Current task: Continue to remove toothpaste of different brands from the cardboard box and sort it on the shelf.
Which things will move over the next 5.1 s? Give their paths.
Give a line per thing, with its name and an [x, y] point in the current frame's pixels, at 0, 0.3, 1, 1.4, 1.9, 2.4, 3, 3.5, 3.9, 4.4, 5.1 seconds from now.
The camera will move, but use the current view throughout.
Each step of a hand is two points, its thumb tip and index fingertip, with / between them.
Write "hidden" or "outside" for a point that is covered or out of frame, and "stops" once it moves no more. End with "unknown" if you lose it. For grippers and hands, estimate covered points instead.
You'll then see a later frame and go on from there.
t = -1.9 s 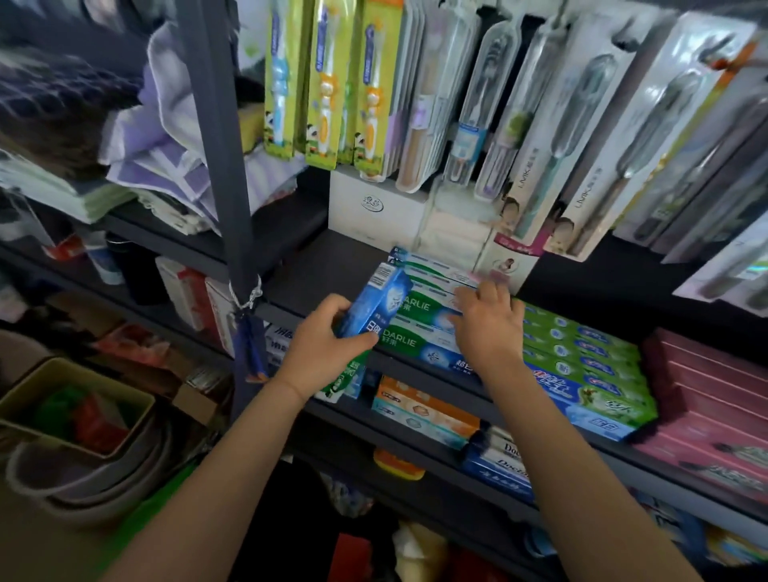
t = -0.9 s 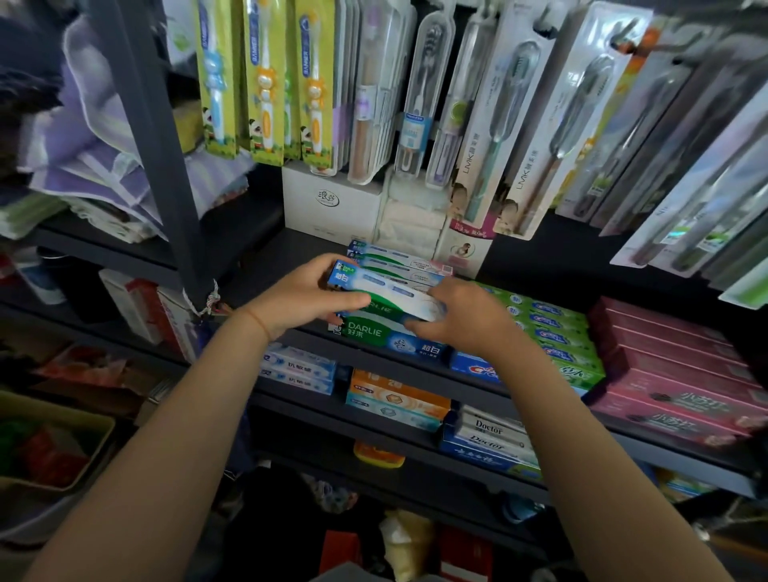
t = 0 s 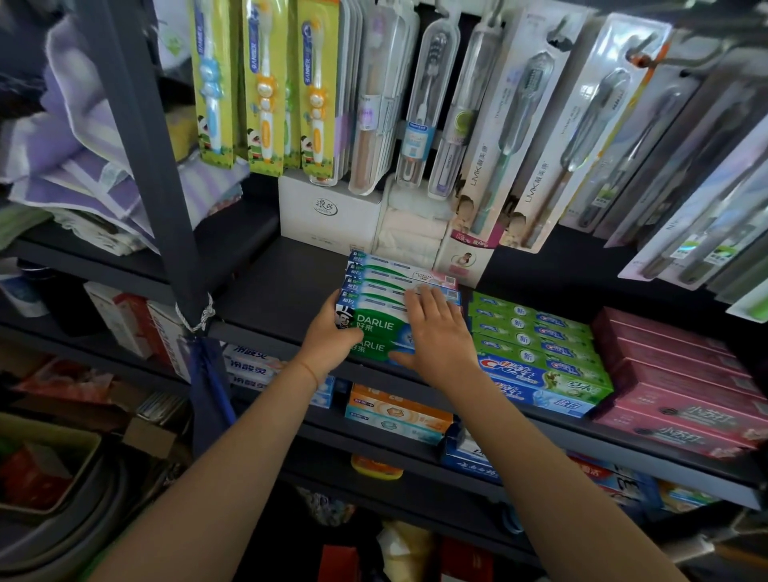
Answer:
left hand: [356, 334]/[354, 291] [353, 314]/[356, 292] [349, 254]/[374, 268] [386, 277]/[390, 267] [578, 472]/[578, 482] outside outside outside outside outside outside
right hand: [388, 347]/[411, 284] [386, 355]/[409, 283] [365, 334]/[399, 269] [408, 323]/[415, 300] [600, 507]/[589, 511] outside outside outside outside outside outside

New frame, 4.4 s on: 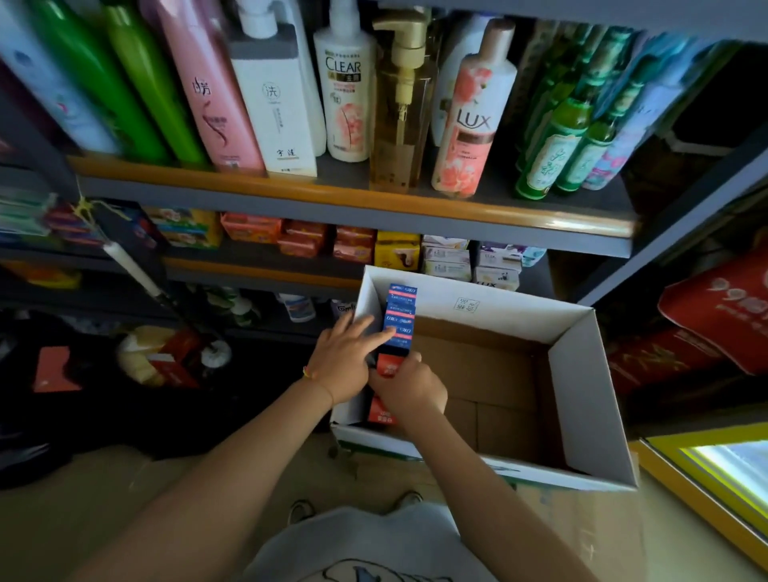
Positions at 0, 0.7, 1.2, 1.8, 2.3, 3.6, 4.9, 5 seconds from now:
blue and pink Crest toothpaste box: [400, 318] [400, 318] [399, 310] [497, 285] [421, 269] outside outside outside
blue and pink Crest toothpaste box: [397, 337] [397, 337] [389, 324] [471, 302] [381, 271] outside outside outside
left hand: [358, 354]/[392, 322] [366, 347]/[391, 319] [366, 349]/[375, 315] [483, 339]/[474, 270] [397, 226]/[421, 239] outside outside outside
right hand: [370, 365]/[405, 364] [386, 343]/[424, 326] [382, 318]/[428, 300] [496, 265]/[525, 273] [445, 218]/[427, 246] outside outside outside

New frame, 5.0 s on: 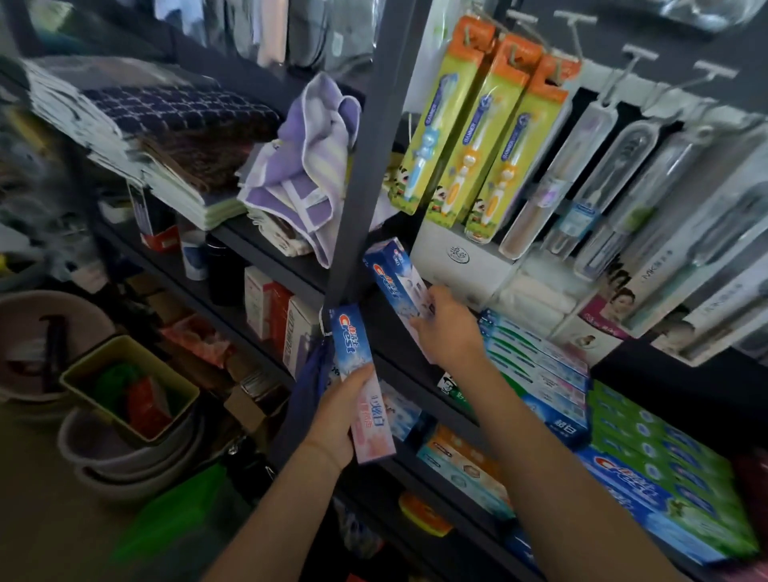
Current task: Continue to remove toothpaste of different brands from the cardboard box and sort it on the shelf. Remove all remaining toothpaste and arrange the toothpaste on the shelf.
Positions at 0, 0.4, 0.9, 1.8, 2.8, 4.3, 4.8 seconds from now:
blue and pink Crest toothpaste box: [402, 294] [404, 288] [404, 308] [435, 329] [396, 308] [435, 319] hidden
blue and pink Crest toothpaste box: [361, 383] [379, 375] [380, 371] [401, 352] [423, 364] [412, 352] [415, 335]
left hand: [376, 370]/[376, 366] [397, 360]/[393, 367] [396, 353]/[391, 362] [418, 339]/[408, 337] [442, 352]/[438, 347] [419, 337]/[423, 338] [418, 326]/[426, 322]
right hand: [413, 318]/[427, 300] [420, 308]/[428, 287] [426, 321]/[429, 304] [448, 296]/[472, 321] [450, 325]/[461, 329] [453, 326]/[462, 320] [410, 307]/[420, 324]

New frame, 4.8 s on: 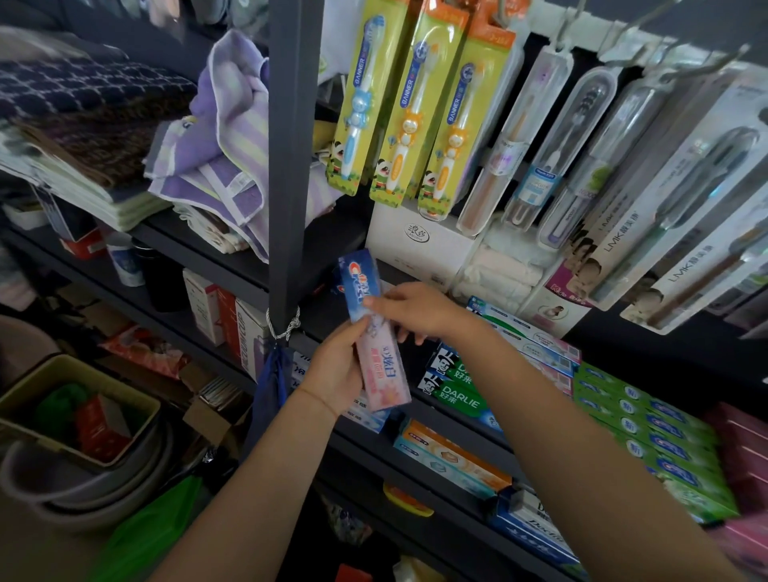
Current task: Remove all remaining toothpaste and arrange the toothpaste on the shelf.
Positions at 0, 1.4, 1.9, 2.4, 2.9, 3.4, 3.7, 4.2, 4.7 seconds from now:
blue and pink Crest toothpaste box: [373, 330] [363, 295] [363, 302] [363, 308] stops
left hand: [374, 320]/[385, 313] [340, 334]/[344, 322] [362, 349]/[371, 309] [364, 355]/[370, 320] [442, 495]/[443, 502] outside outside outside outside
right hand: [364, 300]/[378, 316] [370, 308]/[386, 289] [380, 327]/[406, 282] [393, 332]/[394, 283] [492, 478]/[485, 479] outside outside outside outside

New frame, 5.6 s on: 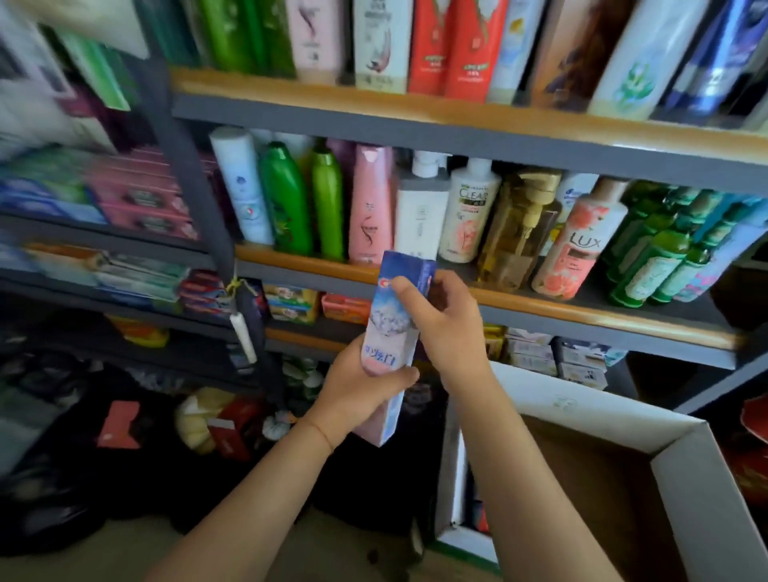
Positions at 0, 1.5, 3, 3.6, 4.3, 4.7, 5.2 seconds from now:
blue and pink Crest toothpaste box: [391, 346] outside outside outside stops
left hand: [414, 369]/[403, 338] outside outside outside [98, 388]/[104, 393] [264, 432]/[274, 442] [460, 447]/[473, 431]
right hand: [394, 280]/[408, 290] outside outside outside [140, 403]/[137, 405] [302, 445]/[299, 440] [502, 469]/[521, 434]

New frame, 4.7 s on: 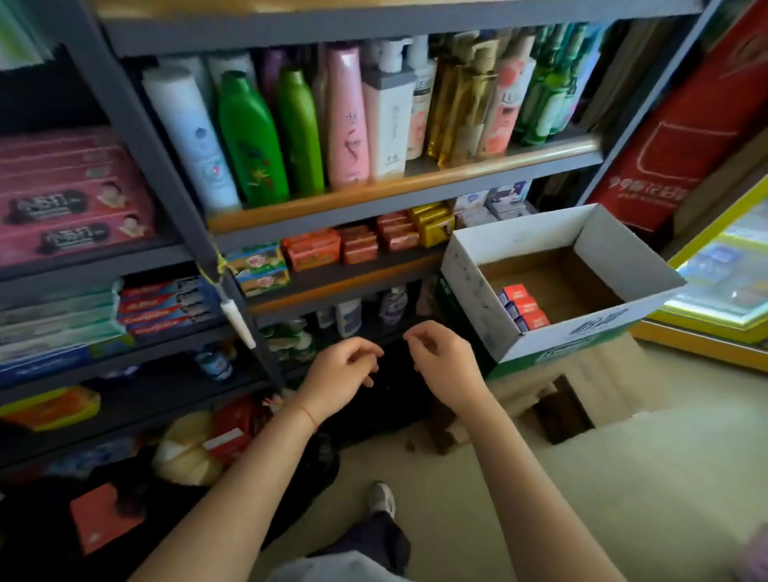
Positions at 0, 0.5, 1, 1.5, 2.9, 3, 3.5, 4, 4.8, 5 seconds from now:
red and purple Zhonghua toothpaste box: [514, 293] [514, 293] [515, 293] [575, 198] [115, 499] [39, 491] outside outside outside outside
red and purple Zhonghua toothpaste box: [523, 307] [523, 307] [550, 264] [582, 213] outside outside outside outside outside outside
left hand: [370, 355]/[384, 355] [493, 288]/[494, 274] [502, 295]/[488, 277] [570, 245]/[531, 200] outside/[30, 556] outside outside outside outside outside
right hand: [414, 339]/[405, 339] [523, 287]/[520, 260] [509, 295]/[508, 287] [582, 193]/[579, 177] [124, 452]/[89, 505] [60, 453]/[18, 508] outside outside outside outside

